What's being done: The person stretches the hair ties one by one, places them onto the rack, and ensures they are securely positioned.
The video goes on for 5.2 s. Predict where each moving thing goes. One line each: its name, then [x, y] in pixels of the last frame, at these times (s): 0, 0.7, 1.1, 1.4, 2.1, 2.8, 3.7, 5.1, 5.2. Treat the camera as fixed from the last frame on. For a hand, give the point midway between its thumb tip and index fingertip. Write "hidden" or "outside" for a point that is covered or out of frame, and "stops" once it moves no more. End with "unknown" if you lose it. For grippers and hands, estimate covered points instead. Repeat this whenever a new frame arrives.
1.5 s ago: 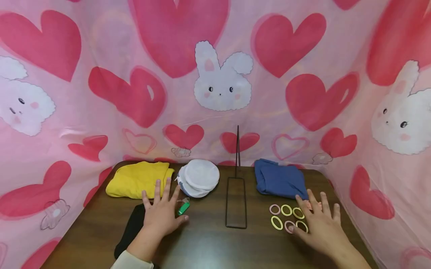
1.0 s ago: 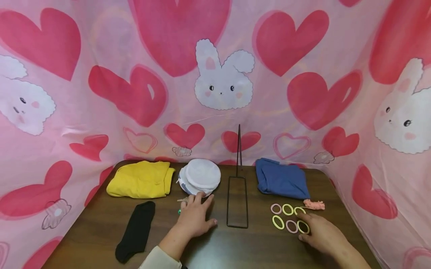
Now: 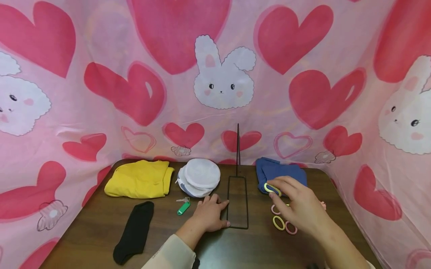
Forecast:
yellow hair tie: [272, 189] [245, 171] [245, 147] [244, 133] [238, 132] stops
pink hair tie: [291, 227] [291, 227] [291, 227] [291, 227] [291, 227] [291, 228] [285, 209] [245, 162] [245, 158]
right hand: [270, 192] [241, 172] [243, 149] [242, 134] [267, 170] [288, 223] [283, 212] [242, 166] [242, 161]

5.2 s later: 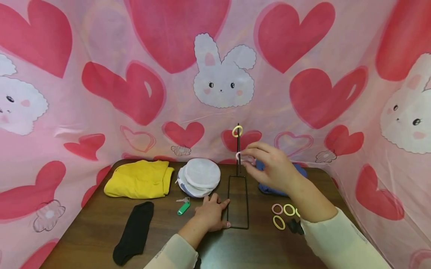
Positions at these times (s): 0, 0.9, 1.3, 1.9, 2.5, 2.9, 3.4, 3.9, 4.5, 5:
pink hair tie: [245, 158] [238, 129] stops
yellow hair tie: [279, 223] [279, 223] [279, 223] [279, 223] [279, 223] [279, 223] [279, 224] [281, 214] [265, 196] [253, 181]
right hand: [242, 161] [244, 138] [251, 151] [266, 184] [277, 221] [280, 226] [282, 230] [280, 218] [267, 199] [255, 182]

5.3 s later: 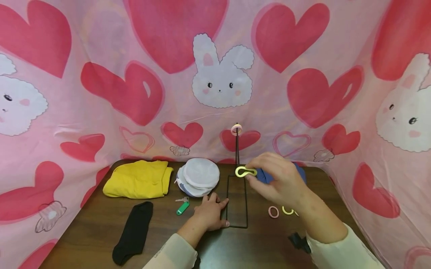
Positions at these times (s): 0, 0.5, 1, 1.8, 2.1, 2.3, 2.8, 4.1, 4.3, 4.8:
yellow hair tie: [246, 172] [244, 157] [240, 137] [237, 132] stops
yellow hair tie: hidden hidden hidden [300, 211] [300, 211] [300, 211] [300, 211] [298, 206] [293, 201] [278, 186]
right hand: [247, 174] [244, 160] [242, 139] [258, 161] [268, 178] [275, 186] [288, 200] [299, 210] [294, 205] [278, 190]

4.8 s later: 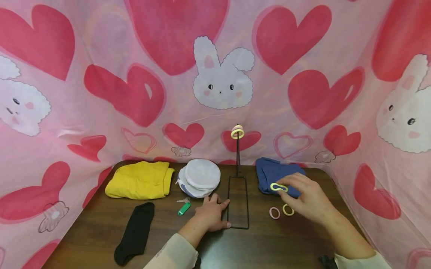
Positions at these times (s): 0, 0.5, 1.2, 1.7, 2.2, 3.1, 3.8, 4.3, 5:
yellow hair tie: [279, 188] [255, 180] [244, 163] [242, 140] [237, 135] stops
yellow hair tie: [288, 210] [288, 210] [288, 210] [288, 210] [288, 210] [288, 210] [288, 210] [289, 207] [274, 192]
right hand: [279, 191] [256, 182] [243, 165] [241, 141] [244, 139] [275, 193] [287, 211] [288, 209] [274, 195]

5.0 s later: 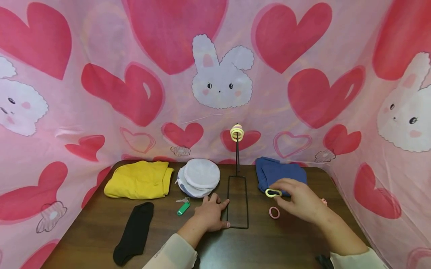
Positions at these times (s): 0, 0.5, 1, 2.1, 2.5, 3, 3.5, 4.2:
yellow hair tie: [273, 193] [258, 181] [247, 174] [239, 135] stops
right hand: [273, 195] [257, 185] [246, 178] [240, 140] [249, 153] [269, 190] [275, 213] [272, 209]

